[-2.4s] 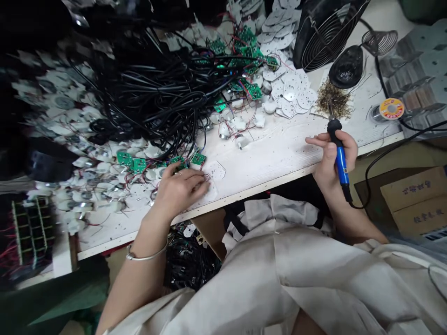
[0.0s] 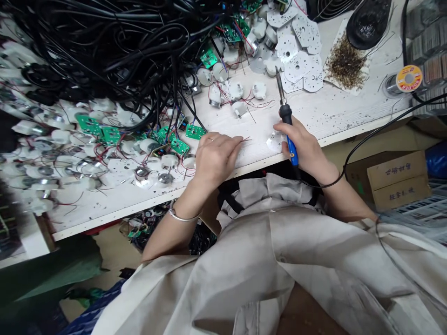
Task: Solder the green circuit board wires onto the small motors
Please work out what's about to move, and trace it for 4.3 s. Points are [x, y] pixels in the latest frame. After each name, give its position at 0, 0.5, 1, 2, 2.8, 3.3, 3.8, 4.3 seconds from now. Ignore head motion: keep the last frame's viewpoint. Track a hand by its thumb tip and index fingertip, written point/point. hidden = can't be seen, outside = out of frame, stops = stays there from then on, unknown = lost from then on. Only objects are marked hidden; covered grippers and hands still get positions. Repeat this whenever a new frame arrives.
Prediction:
blue soldering iron: [288, 132] [284, 131] [276, 133] [370, 108] [305, 152] [306, 149] [308, 146] [305, 145]
white LED disc: [275, 141] [268, 135] [258, 139] stops
left hand: [239, 143]/[241, 140] [248, 142]/[247, 144] [241, 139]/[242, 141] [248, 136]/[248, 140] [244, 140]/[245, 145] stops
right hand: [283, 143]/[274, 129] [272, 141]/[266, 124] [267, 143]/[262, 127] [376, 89]/[365, 85] [294, 140]/[282, 143] [298, 136]/[284, 141] [300, 133]/[285, 139] [294, 131]/[281, 138]

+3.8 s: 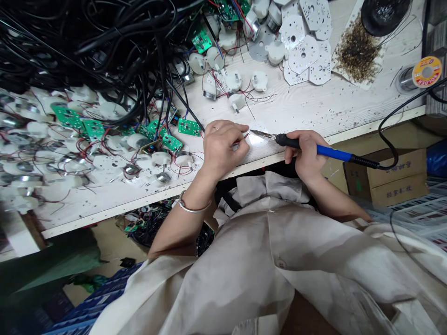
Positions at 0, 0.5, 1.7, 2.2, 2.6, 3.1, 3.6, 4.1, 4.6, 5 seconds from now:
blue soldering iron: [311, 147] [308, 146] [320, 148] [284, 139] [282, 138] [283, 139] [283, 141] [327, 151] [314, 144] [311, 143]
small white motor with wires: [259, 81] [259, 81] [259, 81] [259, 81] [259, 81] [233, 122] [238, 128] [233, 130] stops
left hand: [242, 139]/[242, 145] [241, 139]/[242, 145] [241, 139]/[243, 145] [245, 137]/[244, 138] [257, 106]/[257, 106] [245, 112]/[245, 115] [247, 139]/[248, 140] stops
right hand: [303, 132]/[287, 137] [297, 130]/[282, 136] [317, 133]/[296, 137] [272, 143]/[271, 125] [272, 141]/[272, 123] [271, 143]/[270, 125] [272, 144]/[270, 127] [324, 135]/[305, 141] [305, 129]/[289, 138] [301, 128]/[285, 137]

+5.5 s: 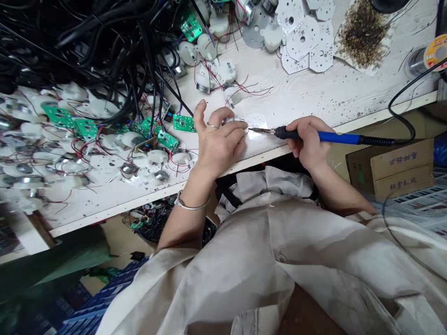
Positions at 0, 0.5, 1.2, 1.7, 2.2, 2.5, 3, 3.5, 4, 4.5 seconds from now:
blue soldering iron: [313, 136] [313, 137] [324, 152] [277, 140] [276, 141] [277, 142] [312, 148] [304, 144] [306, 142] [305, 140]
small white motor with wires: [229, 122] [229, 121] [229, 122] [236, 113] [236, 118] [236, 120] [227, 122] stops
left hand: [243, 135]/[244, 139] [243, 135]/[244, 139] [244, 136]/[243, 139] [231, 115]/[226, 107] [237, 96]/[238, 100] [247, 130]/[246, 133] [244, 135]/[242, 138] stops
right hand: [303, 120]/[287, 131] [301, 121]/[286, 132] [317, 138]/[303, 137] [267, 143]/[262, 130] [267, 143]/[261, 130] [266, 145]/[262, 131] [304, 138]/[291, 134] [293, 132]/[279, 136] [296, 127]/[282, 135] [296, 124]/[282, 134]

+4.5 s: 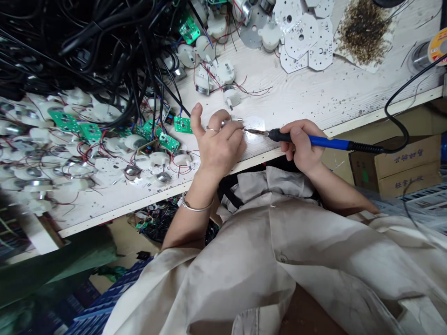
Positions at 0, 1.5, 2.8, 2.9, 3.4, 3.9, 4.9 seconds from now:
blue soldering iron: [305, 140] [322, 70] [292, 116] [292, 114] [288, 120] [405, 96] [389, 85]
white LED disc: [254, 128] [192, 134] [203, 125] stops
white LED disc: hidden [296, 47] [277, 114] [276, 114] [274, 121] [265, 125] [265, 125]
green circuit board with black cable: hidden hidden outside [216, 44] [226, 157] hidden hidden
left hand: [242, 135]/[241, 140] [185, 151]/[191, 151] [231, 19]/[225, 23] [220, 96]/[218, 81] [237, 164]/[222, 164] [244, 166]/[250, 156] [253, 138]/[253, 142]
right hand: [295, 123]/[281, 134] [310, 76]/[305, 56] [279, 124]/[276, 107] [279, 123]/[275, 103] [273, 129]/[270, 110] [413, 78]/[392, 62] [393, 60]/[379, 53]

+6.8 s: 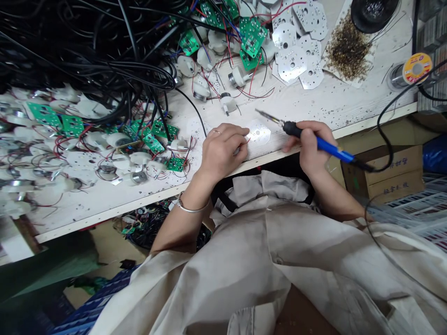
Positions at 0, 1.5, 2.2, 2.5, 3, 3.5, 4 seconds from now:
blue soldering iron: [313, 140] [276, 149] [300, 145] [312, 142] [308, 143] [308, 141] [284, 152]
right hand: [301, 132]/[295, 126] [266, 154]/[260, 138] [291, 143]/[285, 129] [301, 132]/[288, 136] [295, 132]/[283, 137] [297, 129]/[284, 135] [272, 156]/[268, 141]

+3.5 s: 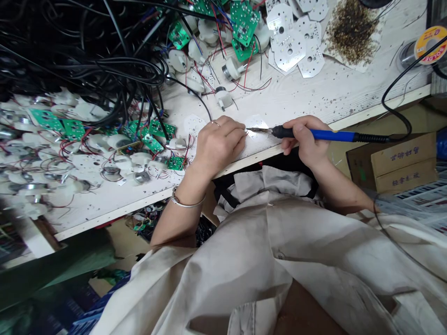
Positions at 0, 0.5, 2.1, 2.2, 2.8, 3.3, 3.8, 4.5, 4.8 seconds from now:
blue soldering iron: [309, 134] [283, 146] [274, 148] [274, 147] [274, 145] [298, 146] [312, 145] stops
small white motor with wires: hidden hidden hidden [201, 126] [219, 145] [236, 151] stops
right hand: [296, 122]/[284, 128] [272, 151]/[266, 136] [265, 148]/[258, 137] [265, 148]/[258, 136] [265, 149]/[258, 136] [283, 143]/[275, 134] [298, 132]/[288, 140] [293, 133]/[281, 140] [297, 131]/[283, 139]

